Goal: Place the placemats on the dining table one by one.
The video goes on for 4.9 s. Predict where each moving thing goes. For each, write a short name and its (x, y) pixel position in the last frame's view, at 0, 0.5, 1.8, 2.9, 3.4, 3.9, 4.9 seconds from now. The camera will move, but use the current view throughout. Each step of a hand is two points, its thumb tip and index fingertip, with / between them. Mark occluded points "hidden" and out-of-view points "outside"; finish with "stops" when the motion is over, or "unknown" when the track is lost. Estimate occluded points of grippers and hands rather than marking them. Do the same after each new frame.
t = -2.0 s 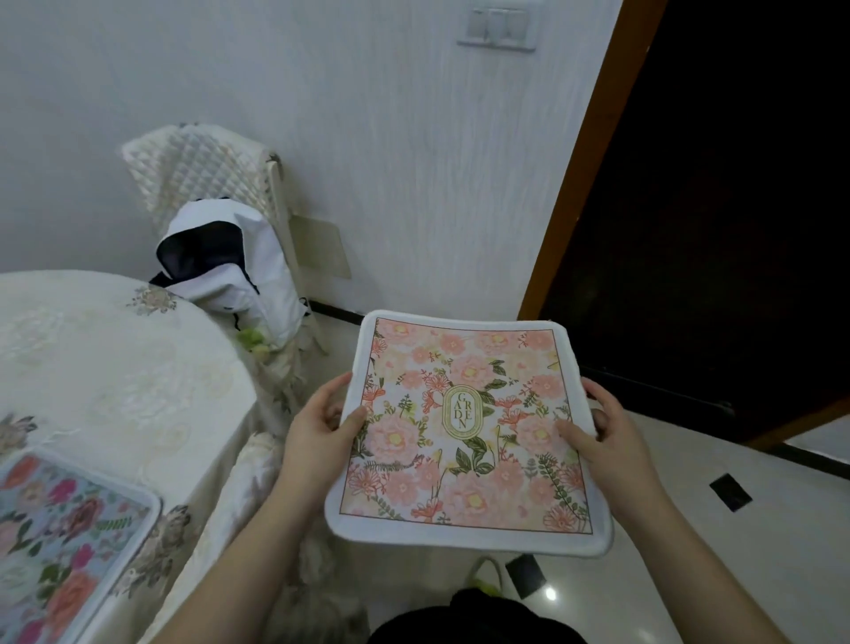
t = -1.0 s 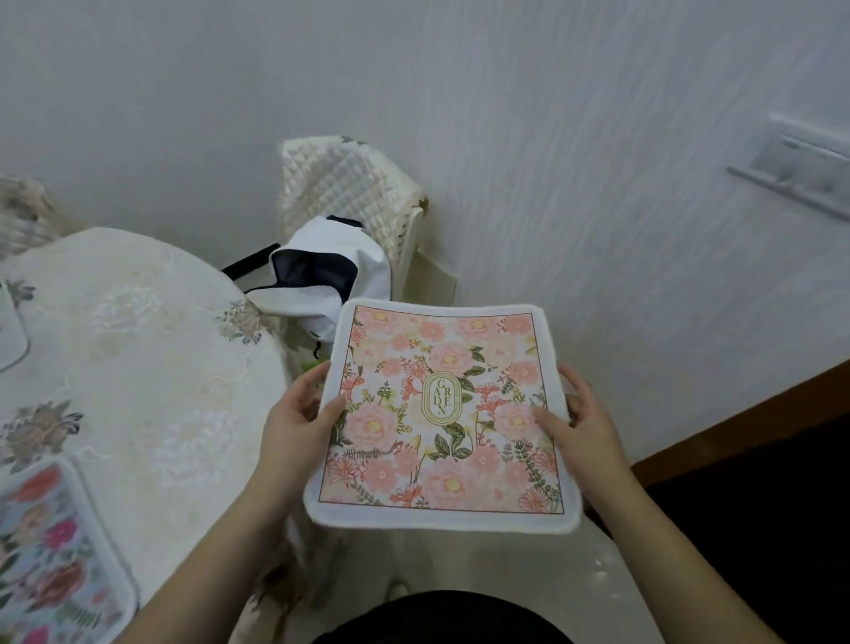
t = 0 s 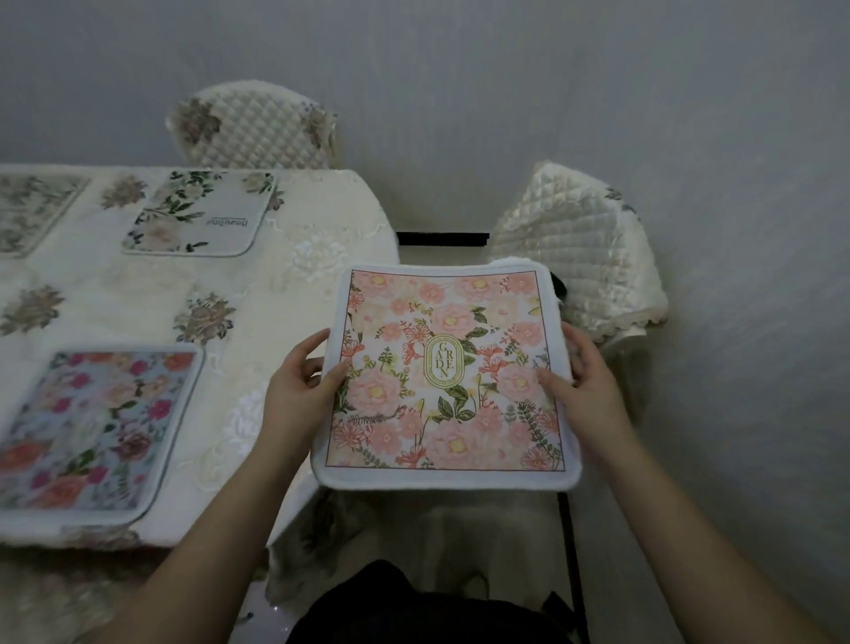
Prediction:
pink floral placemat: (445, 369) (354, 338) (314, 294) stops
left hand: (345, 361)/(330, 330) (265, 363)/(246, 344) (293, 356)/(289, 356) (370, 315)/(346, 315) (324, 347)/(289, 346) (283, 344)/(250, 349) (271, 341)/(238, 339)
right hand: (537, 371)/(555, 328) (423, 302)/(427, 271) (329, 234)/(323, 232) (361, 300)/(346, 296) (362, 252)/(354, 242) (279, 312)/(258, 303) (309, 259)/(305, 244)

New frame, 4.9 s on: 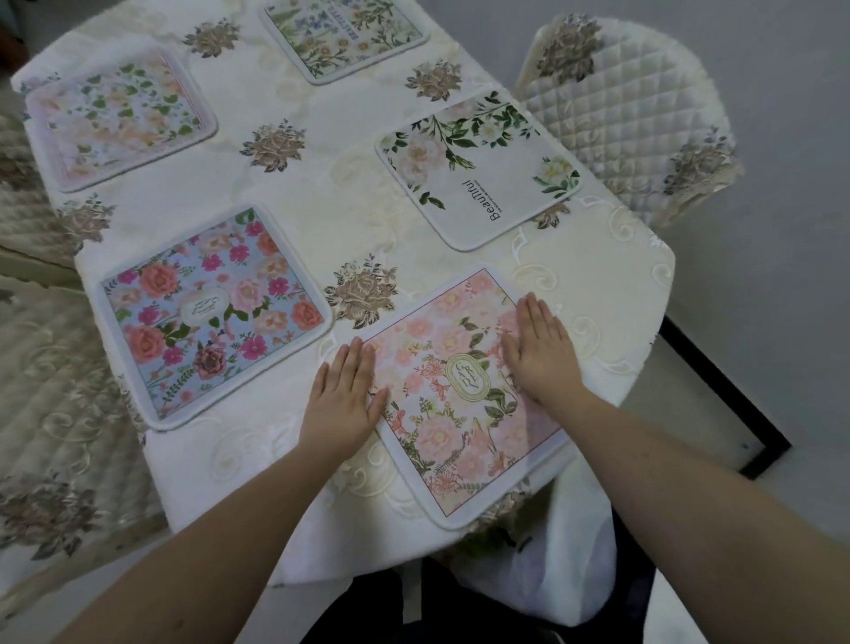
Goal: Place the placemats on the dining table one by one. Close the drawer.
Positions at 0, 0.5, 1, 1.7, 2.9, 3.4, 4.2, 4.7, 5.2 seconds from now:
left hand: (383, 387)/(365, 346) (387, 388)/(369, 347) (393, 497)/(414, 437) outside/(417, 561) outside outside outside outside outside
right hand: (507, 333)/(524, 303) (536, 426)/(564, 390) (492, 506)/(516, 463) outside outside outside outside outside outside

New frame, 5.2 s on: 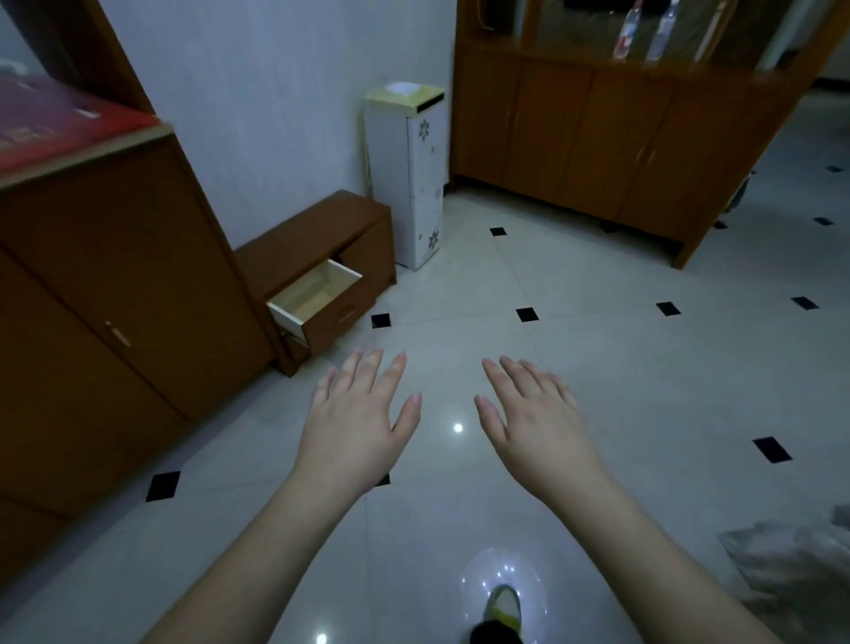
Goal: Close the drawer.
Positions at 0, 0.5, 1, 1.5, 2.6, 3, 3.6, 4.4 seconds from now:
left hand: (417, 386)/(402, 342) (442, 267)/(424, 243) (394, 224)/(377, 211) (360, 173)/(349, 175) (327, 193)/(312, 194) (312, 223)/(297, 214) (334, 280)/(323, 279) (322, 304)/(327, 312)
right hand: (484, 399)/(494, 376) (507, 256)/(501, 246) (436, 224)/(435, 221) (387, 183)/(388, 182) (343, 175)/(337, 173) (318, 209)/(312, 199) (342, 277)/(332, 267) (346, 288)/(343, 292)

